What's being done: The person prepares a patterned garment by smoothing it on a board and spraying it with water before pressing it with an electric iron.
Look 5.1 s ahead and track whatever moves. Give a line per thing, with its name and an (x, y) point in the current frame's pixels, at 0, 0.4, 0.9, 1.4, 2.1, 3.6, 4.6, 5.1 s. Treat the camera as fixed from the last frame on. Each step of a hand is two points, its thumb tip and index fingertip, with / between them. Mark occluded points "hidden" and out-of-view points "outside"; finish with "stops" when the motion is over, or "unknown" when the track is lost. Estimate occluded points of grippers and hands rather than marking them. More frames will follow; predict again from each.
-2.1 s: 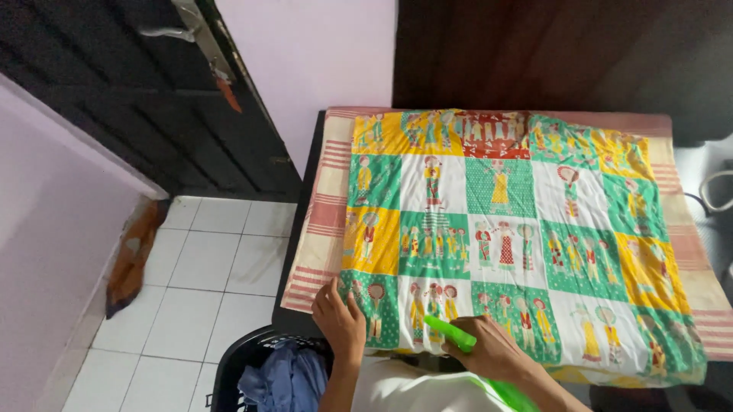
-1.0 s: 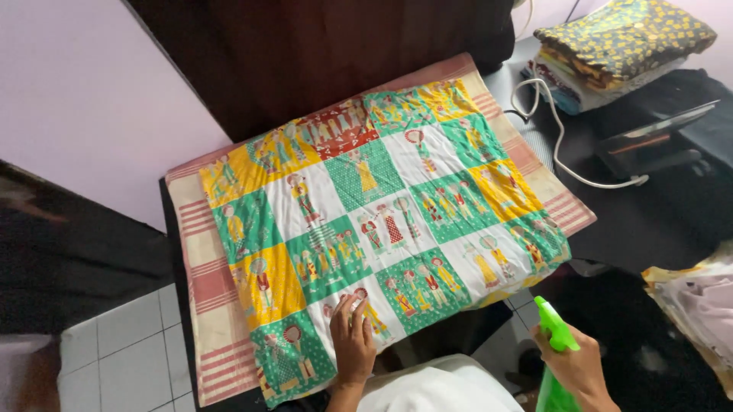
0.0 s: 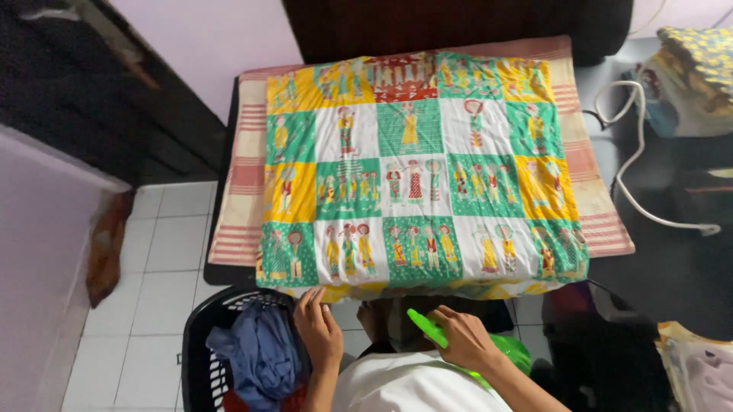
green spray bottle: (479, 349) (459, 350) (562, 382) (538, 367) (677, 340) outside outside hidden
electric iron: (712, 192) (712, 192) (712, 192) (712, 192) (712, 192) outside outside (585, 117)
left hand: (327, 308)/(324, 289) (309, 320)/(303, 303) (363, 298)/(361, 281) (428, 271)/(432, 249) (480, 268)/(495, 245) (531, 248)/(546, 221) (539, 231)/(544, 206) (464, 184)/(452, 158)
right hand: (431, 337)/(433, 324) (422, 352)/(409, 332) (547, 342)/(556, 334) (529, 323)/(539, 310) (719, 320)/outside outside outside (579, 102)/(595, 104)

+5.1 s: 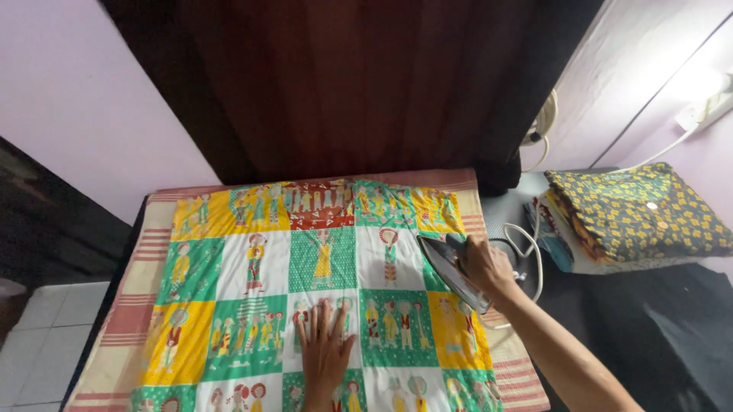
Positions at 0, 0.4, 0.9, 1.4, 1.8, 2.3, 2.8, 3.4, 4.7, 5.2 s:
electric iron: (464, 270) (450, 228) (449, 230) (453, 228) (456, 223) (458, 230) (455, 243) (451, 225) (457, 230) (421, 220)
right hand: (460, 250)/(475, 251) (458, 218)/(464, 217) (458, 224)/(465, 224) (453, 216)/(470, 219) (468, 208)/(472, 213) (468, 213)/(473, 220) (462, 235)/(466, 237) (461, 215)/(466, 217) (467, 220)/(470, 224) (419, 212)/(427, 203)

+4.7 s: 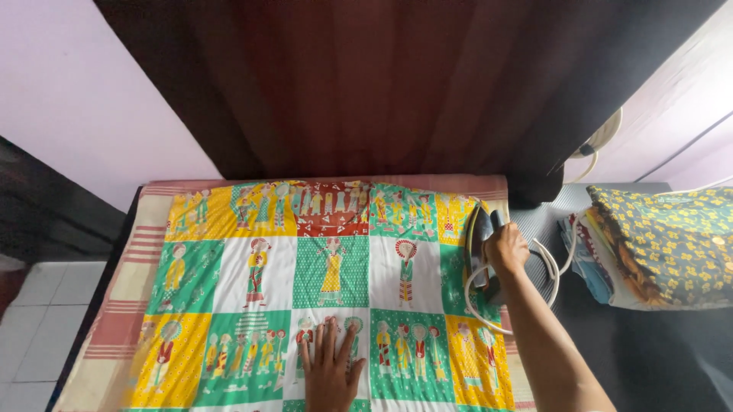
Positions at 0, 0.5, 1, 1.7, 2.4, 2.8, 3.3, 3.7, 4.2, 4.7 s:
electric iron: (488, 248) (447, 234) (439, 238) (427, 230) (414, 208) (405, 210) (405, 214) (414, 204) (407, 208) (412, 217)
right hand: (499, 237)/(502, 240) (445, 223)/(454, 213) (444, 227)/(450, 222) (428, 224)/(433, 218) (413, 194)/(419, 195) (405, 192)/(409, 190) (408, 200)/(411, 196) (414, 188)/(417, 192) (413, 191)/(415, 195) (419, 202)/(420, 207)

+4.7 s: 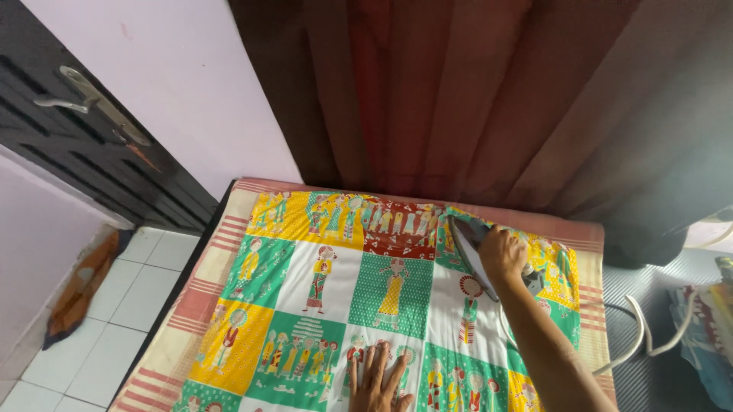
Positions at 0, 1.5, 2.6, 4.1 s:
electric iron: (486, 254) (485, 258) (476, 273) (475, 268)
right hand: (496, 241)/(496, 246) (493, 242)/(496, 246) (480, 258)/(486, 255) (484, 255)/(485, 257)

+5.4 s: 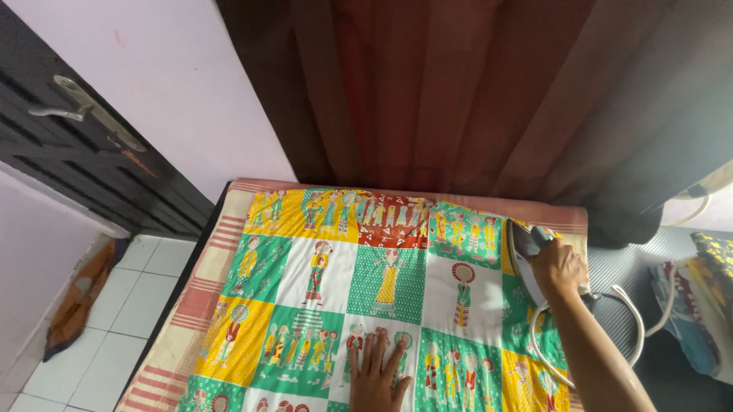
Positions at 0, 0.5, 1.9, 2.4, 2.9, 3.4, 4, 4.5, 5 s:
electric iron: (538, 263) (552, 268) (387, 287) (376, 283) (384, 242) (383, 240) (354, 239) (353, 229) (358, 218)
left hand: (410, 376)/(401, 341) (410, 377)/(401, 342) (269, 309)/(255, 285) (265, 305)/(248, 280) (268, 303)/(253, 280) (268, 303)/(252, 279) (269, 301)/(254, 277) (277, 305)/(257, 278) (276, 306)/(256, 279)
right hand: (531, 254)/(548, 258) (566, 263)/(567, 270) (385, 270)/(396, 268) (374, 269)/(385, 263) (385, 226)/(392, 230) (383, 225)/(391, 228) (354, 221)/(364, 228) (354, 211)/(363, 216) (366, 207)/(367, 214)

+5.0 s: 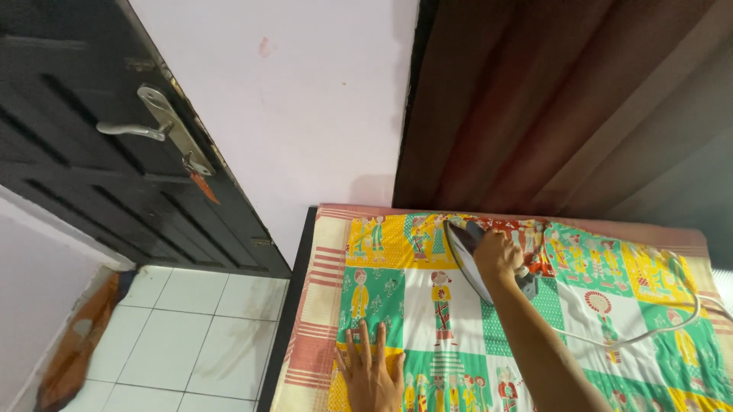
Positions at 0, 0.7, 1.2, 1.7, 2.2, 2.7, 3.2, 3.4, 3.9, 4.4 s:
electric iron: (481, 257) (481, 253) (478, 256) (478, 253) (449, 261) (441, 257) (429, 241) (417, 267) (399, 237) (392, 236)
right hand: (492, 246)/(491, 253) (489, 242)/(493, 248) (487, 245)/(489, 249) (487, 240)/(490, 247) (450, 247)/(458, 238) (441, 243)/(448, 237) (431, 226)/(437, 222) (416, 256)/(417, 246) (401, 224)/(403, 217) (396, 221)/(400, 215)

